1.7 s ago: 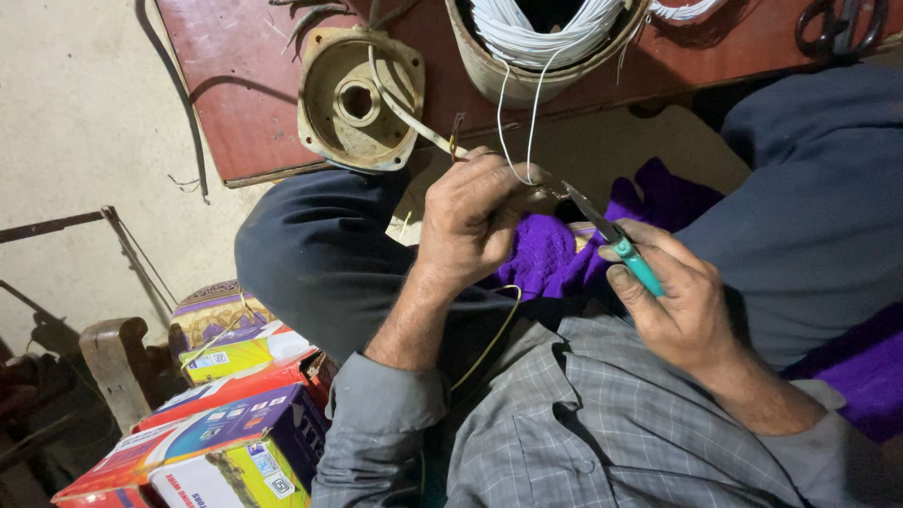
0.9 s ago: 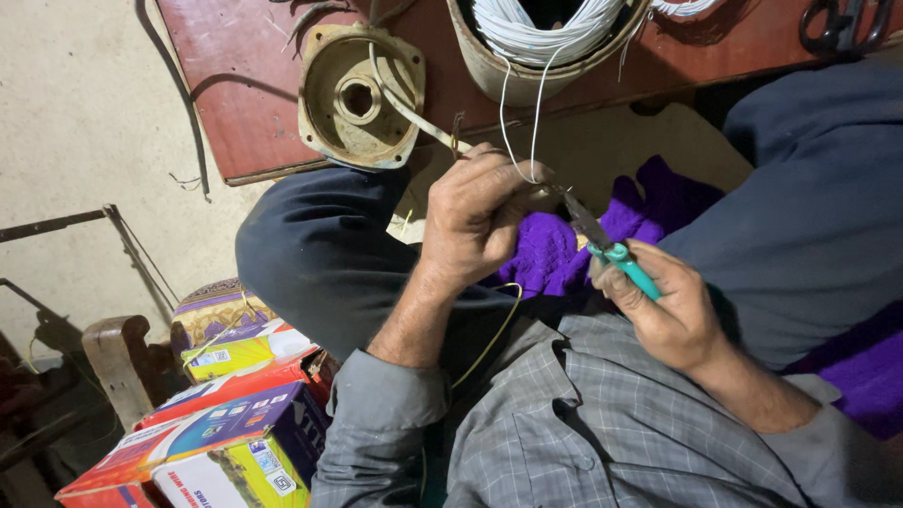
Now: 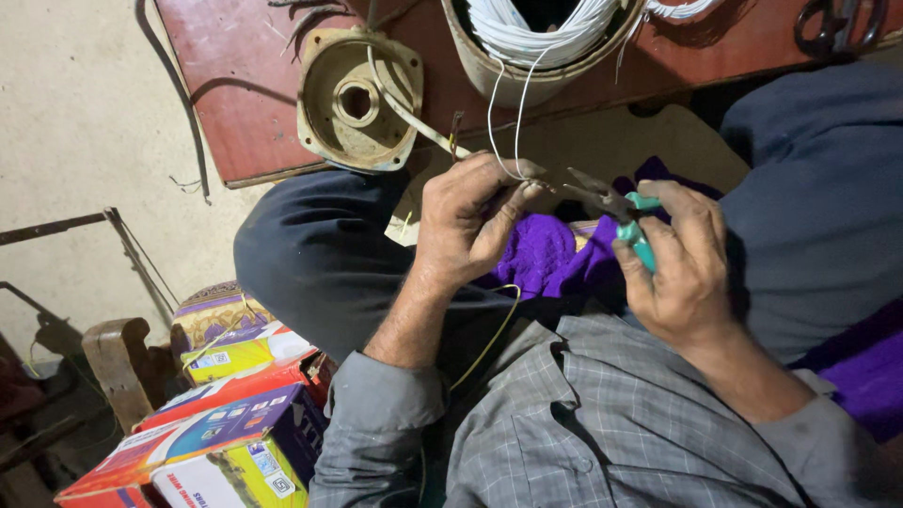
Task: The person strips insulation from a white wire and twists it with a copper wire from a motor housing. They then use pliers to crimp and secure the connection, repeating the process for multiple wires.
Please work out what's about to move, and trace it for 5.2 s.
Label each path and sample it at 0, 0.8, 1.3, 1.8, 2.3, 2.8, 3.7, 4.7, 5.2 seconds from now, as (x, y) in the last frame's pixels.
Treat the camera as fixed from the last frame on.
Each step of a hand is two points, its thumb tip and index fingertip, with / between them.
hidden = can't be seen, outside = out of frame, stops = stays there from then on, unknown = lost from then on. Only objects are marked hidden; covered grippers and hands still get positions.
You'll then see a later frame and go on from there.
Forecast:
teal-handled pliers: (626, 214) (608, 214) (591, 244) (614, 233) (601, 240) (597, 244) (597, 245) (621, 234) (617, 226)
right hand: (614, 238)/(636, 222) (602, 226)/(621, 206) (608, 268)/(611, 301) (611, 261)/(607, 242) (605, 270)/(597, 269) (607, 279)/(585, 270) (605, 279)/(586, 276) (615, 269)/(622, 245) (601, 261)/(620, 242)

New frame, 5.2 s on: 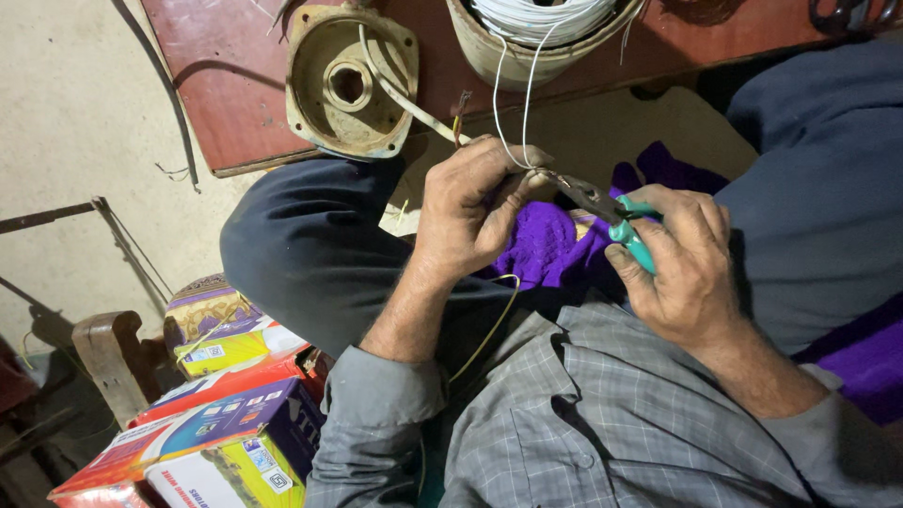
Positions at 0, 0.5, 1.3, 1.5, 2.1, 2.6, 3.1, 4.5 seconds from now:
teal-handled pliers: (618, 214) (621, 216) (613, 237) (619, 232) (621, 209) (615, 209) (616, 209) (618, 257)
right hand: (601, 250)/(621, 231) (606, 252)/(626, 232) (634, 251)/(627, 288) (639, 273)/(609, 266) (599, 243)/(626, 220) (600, 234)/(627, 199) (597, 238)/(627, 209) (657, 292)/(658, 322)

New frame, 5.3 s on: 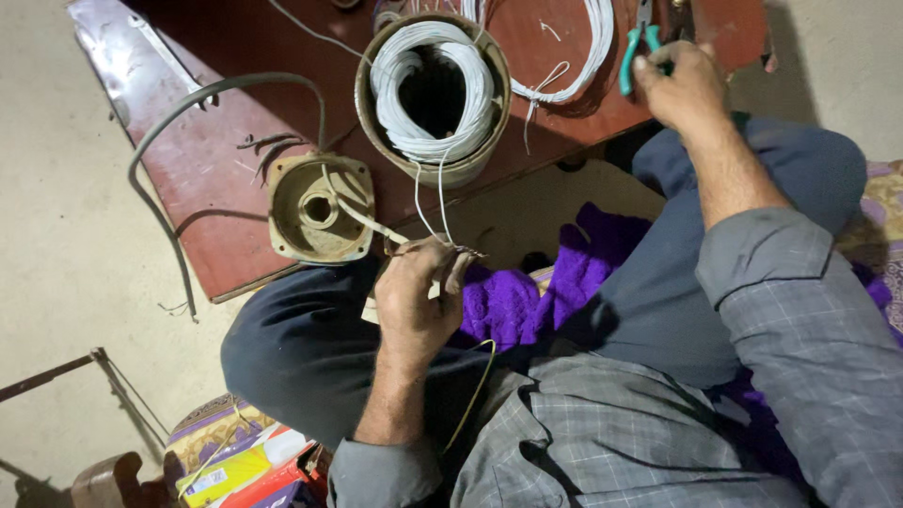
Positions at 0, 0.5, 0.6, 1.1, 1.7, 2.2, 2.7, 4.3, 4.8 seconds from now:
teal-handled pliers: (643, 34) (634, 61) (634, 61) (634, 61) (634, 61) (634, 61) (634, 61) (634, 61) (653, 73)
large dark scissors: (683, 25) (679, 52) (679, 62) (689, 71) (563, 241) (505, 256) (511, 253) (692, 49) hidden
sheathed power cable with copper ends: (371, 224) (368, 223) (369, 222) (371, 219) (378, 213) (381, 211) (383, 210) (373, 226) (378, 225)
left hand: (465, 260)/(451, 250) (462, 261)/(474, 228) (468, 252)/(471, 222) (468, 254)/(477, 220) (482, 240)/(477, 224) (474, 257)/(483, 229) (485, 250)/(499, 228) (458, 268)/(431, 247) (475, 263)/(467, 237)
right hand: (634, 52)/(656, 48) (653, 70)/(671, 55) (665, 69)/(685, 50) (643, 80)/(681, 66) (530, 325)/(548, 253) (497, 320)/(508, 251) (488, 339)/(509, 259) (655, 56)/(705, 19) unknown

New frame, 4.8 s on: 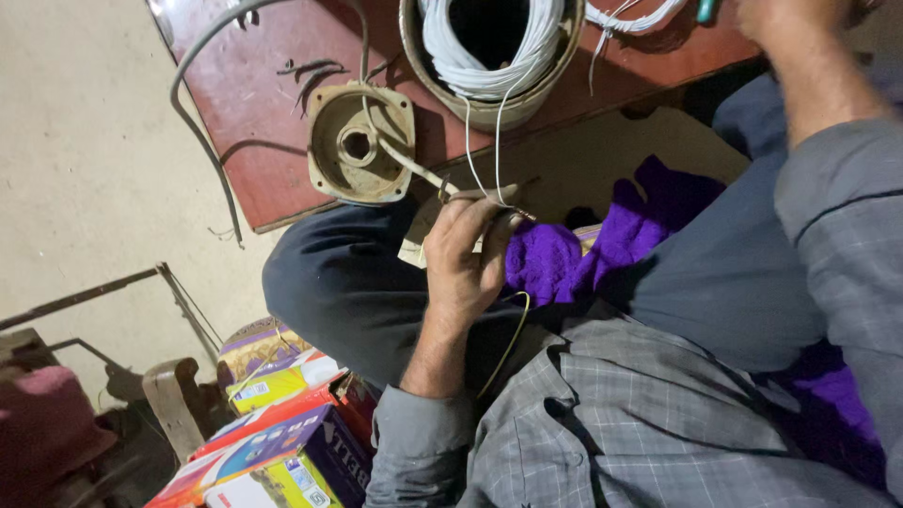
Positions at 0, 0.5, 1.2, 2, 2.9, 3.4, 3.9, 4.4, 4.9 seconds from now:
teal-handled pliers: (776, 2) (804, 24) (602, 230) (600, 232) (602, 250) outside outside (746, 44) (742, 22)
pair of thin white lead wires: (484, 158) (487, 161) (491, 156) (490, 156) (497, 156) (500, 146) (491, 143) (507, 138) (520, 144)
sheathed power cable with copper ends: (416, 168) (415, 165) (416, 167) (413, 165) (418, 166) (407, 167) (399, 168) stops
left hand: (514, 216)/(509, 188) (511, 220)/(515, 202) (516, 219)/(514, 192) (519, 216)/(516, 198) (515, 216)/(516, 198) (514, 216)/(501, 181) (507, 210)/(491, 178) (505, 205)/(487, 185) (501, 199)/(497, 192)

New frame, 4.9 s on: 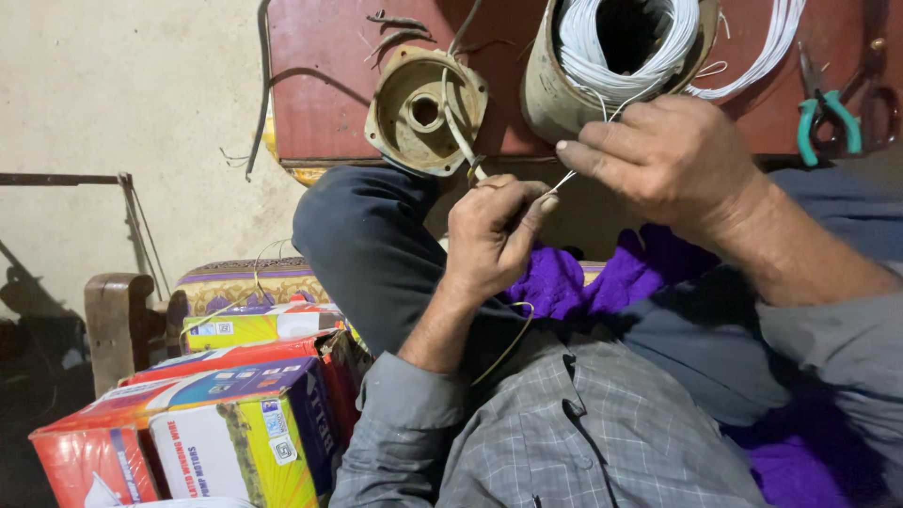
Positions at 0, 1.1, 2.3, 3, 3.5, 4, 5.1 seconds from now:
teal-handled pliers: (823, 106) (817, 102) (882, 105) (610, 204) (611, 212) (632, 215) (642, 180)
left hand: (550, 202)/(547, 194) (548, 211)/(546, 197) (535, 217)/(551, 189) (550, 215)/(552, 191) (549, 216)/(550, 192) (555, 211)/(551, 192) (557, 215)/(558, 198)
right hand: (600, 167)/(568, 148) (770, 112)/(851, 64) outside/(877, 64) (610, 228)/(621, 204) (613, 233)/(626, 211) (612, 238)/(627, 226) (647, 163)/(662, 151)

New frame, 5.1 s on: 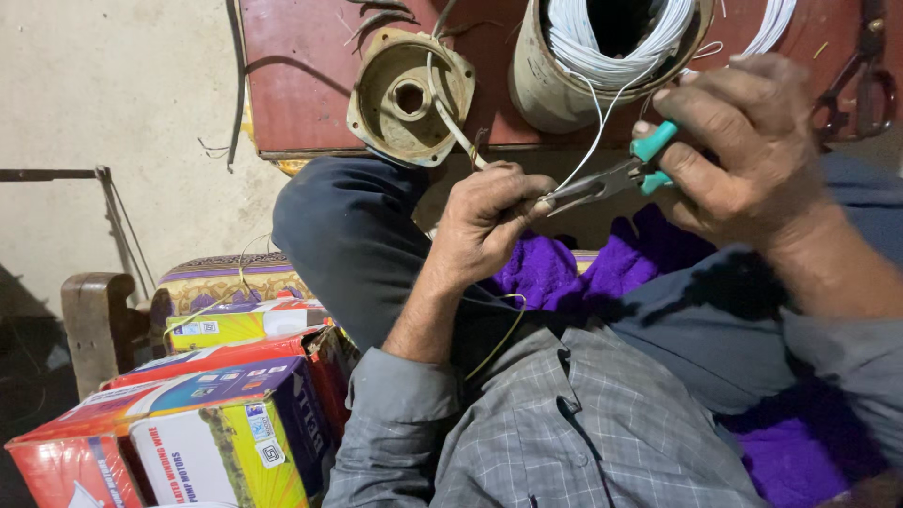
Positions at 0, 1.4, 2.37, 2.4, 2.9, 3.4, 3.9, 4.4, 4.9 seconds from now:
teal-handled pliers: (635, 169) hidden (836, 52) stops
pair of thin white lead wires: (593, 144) (563, 140) (561, 126) (569, 122) (554, 158) (577, 156) (592, 139) (592, 139) (599, 128)
left hand: (548, 206)/(549, 189) (535, 206)/(531, 191) (530, 192)/(524, 199) (529, 192)/(523, 201) (529, 209)/(521, 195) (462, 239)/(451, 219) (457, 217)/(441, 172) (471, 199)/(463, 188) (470, 172)/(464, 161)

